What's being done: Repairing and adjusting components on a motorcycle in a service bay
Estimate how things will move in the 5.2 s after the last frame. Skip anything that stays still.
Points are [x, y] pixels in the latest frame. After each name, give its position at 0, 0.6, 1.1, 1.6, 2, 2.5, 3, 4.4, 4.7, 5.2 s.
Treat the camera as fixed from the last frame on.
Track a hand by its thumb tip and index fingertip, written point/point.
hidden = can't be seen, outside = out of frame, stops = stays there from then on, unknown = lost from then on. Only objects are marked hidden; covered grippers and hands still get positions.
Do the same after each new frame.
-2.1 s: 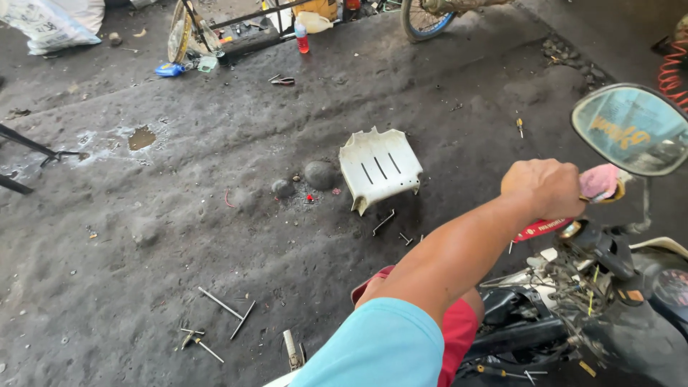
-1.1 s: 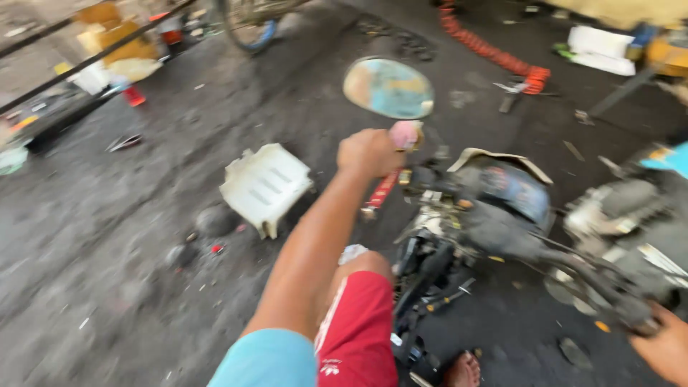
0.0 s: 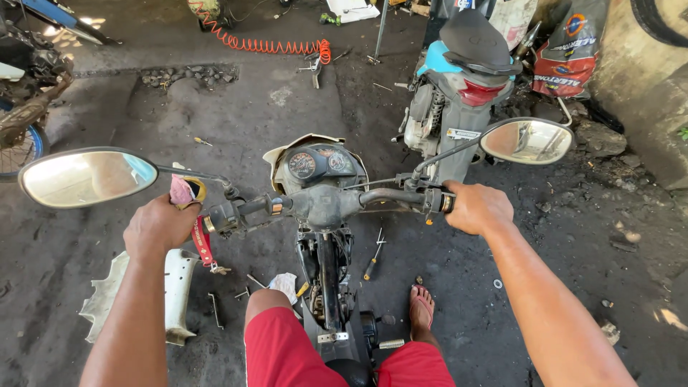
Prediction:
pink and yellow rag: [186, 191] [185, 189] [185, 189] [184, 190] [185, 189] [186, 190] [191, 190] [200, 193] stops
left hand: [195, 203]/[181, 205] [198, 205]/[181, 205] [197, 206]/[180, 206] [197, 206]/[181, 207] [196, 207]/[180, 206] [193, 206]/[185, 213] [198, 207]/[190, 213] [209, 210]/[197, 216] stops
right hand: [448, 214]/[444, 187] [450, 216]/[445, 189] [449, 215]/[448, 191] [450, 214]/[444, 188] [451, 216]/[446, 189] [457, 216]/[445, 187] [452, 215]/[447, 195] [464, 224]/[459, 200] stops

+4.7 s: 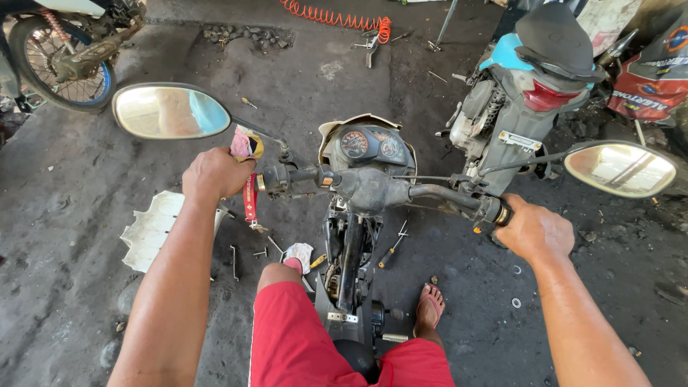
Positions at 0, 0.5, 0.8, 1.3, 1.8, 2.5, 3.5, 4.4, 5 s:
right hand: [502, 231]/[503, 206] [500, 227]/[501, 204] [500, 229]/[501, 204] [498, 231]/[510, 206] [496, 235]/[501, 231] [507, 231]/[513, 207] [495, 231]/[501, 224] [502, 227]/[505, 220] [497, 228]/[504, 219]

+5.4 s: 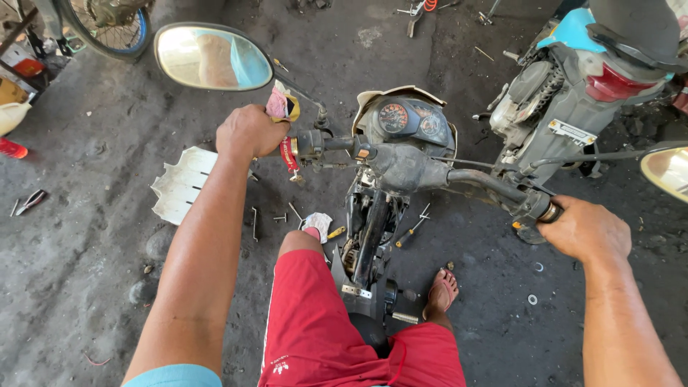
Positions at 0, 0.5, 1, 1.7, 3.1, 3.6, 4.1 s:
black and white Suzuki motorcycle: [374, 228] [373, 227] [373, 225] [374, 224] [395, 232] [389, 230] [400, 204]
pink and yellow rag: [283, 104] [281, 103] [281, 102] [281, 103] [254, 98] [255, 96] [269, 66]
left hand: [288, 119]/[270, 123] [288, 118]/[270, 124] [286, 119]/[269, 124] [286, 120]/[270, 125] [266, 117]/[242, 121] [267, 117]/[245, 118] [279, 88]/[255, 93]
right hand: [539, 219]/[544, 211] [535, 217]/[542, 212] [524, 220]/[542, 208] [524, 219]/[540, 211] [531, 223]/[542, 214] [523, 217]/[540, 203] [549, 187]/[557, 172]

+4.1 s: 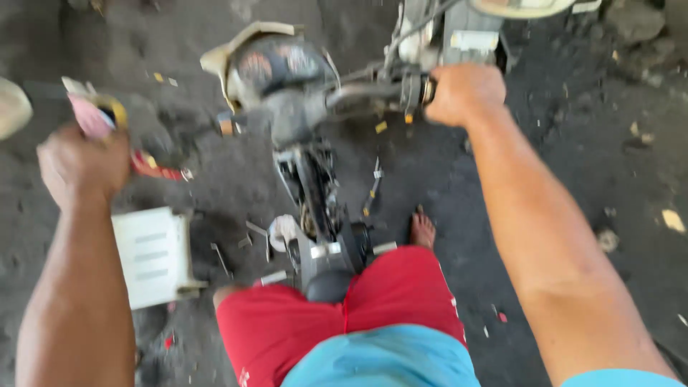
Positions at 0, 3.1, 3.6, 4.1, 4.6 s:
black and white Suzuki motorcycle: [310, 188] [233, 80] [252, 99] [281, 158] [285, 241]
pink and yellow rag: [95, 111] outside outside [110, 50] [99, 167]
left hand: [122, 130]/[101, 146] outside outside/[113, 0] [121, 65]/[100, 73] [117, 184]/[91, 196]

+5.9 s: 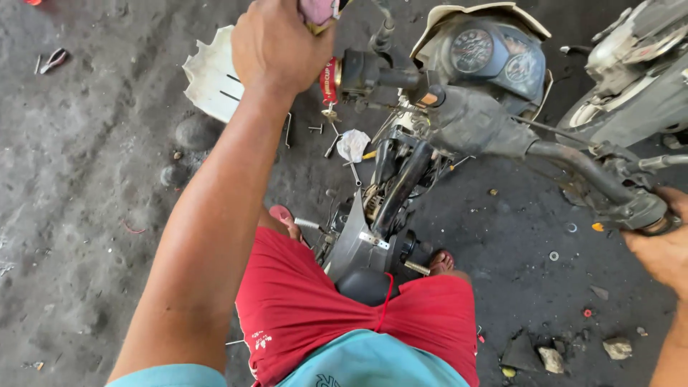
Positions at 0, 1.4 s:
black and white Suzuki motorcycle: [403, 183] [431, 130]
pink and yellow rag: [319, 12] outside
left hand: [319, 19]/[295, 23] outside
right hand: [617, 218]/[642, 192] [631, 184]/[659, 171]

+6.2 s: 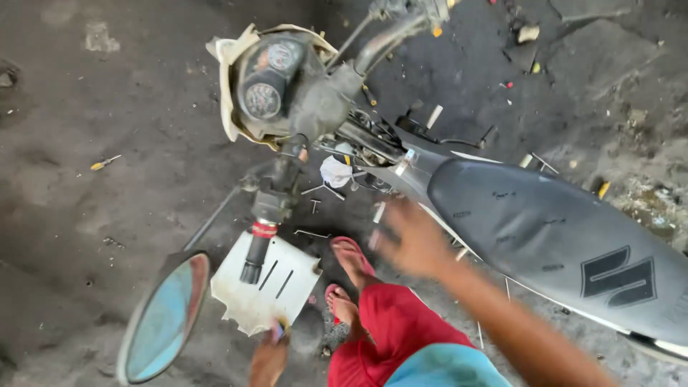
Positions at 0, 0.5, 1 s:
pink and yellow rag: [279, 329] [450, 243] hidden
left hand: [294, 334]/[294, 330] [407, 296]/[404, 290] [330, 225]/[322, 221]
right hand: [378, 240]/[381, 207] [458, 240]/[468, 236] [346, 251]/[340, 250]

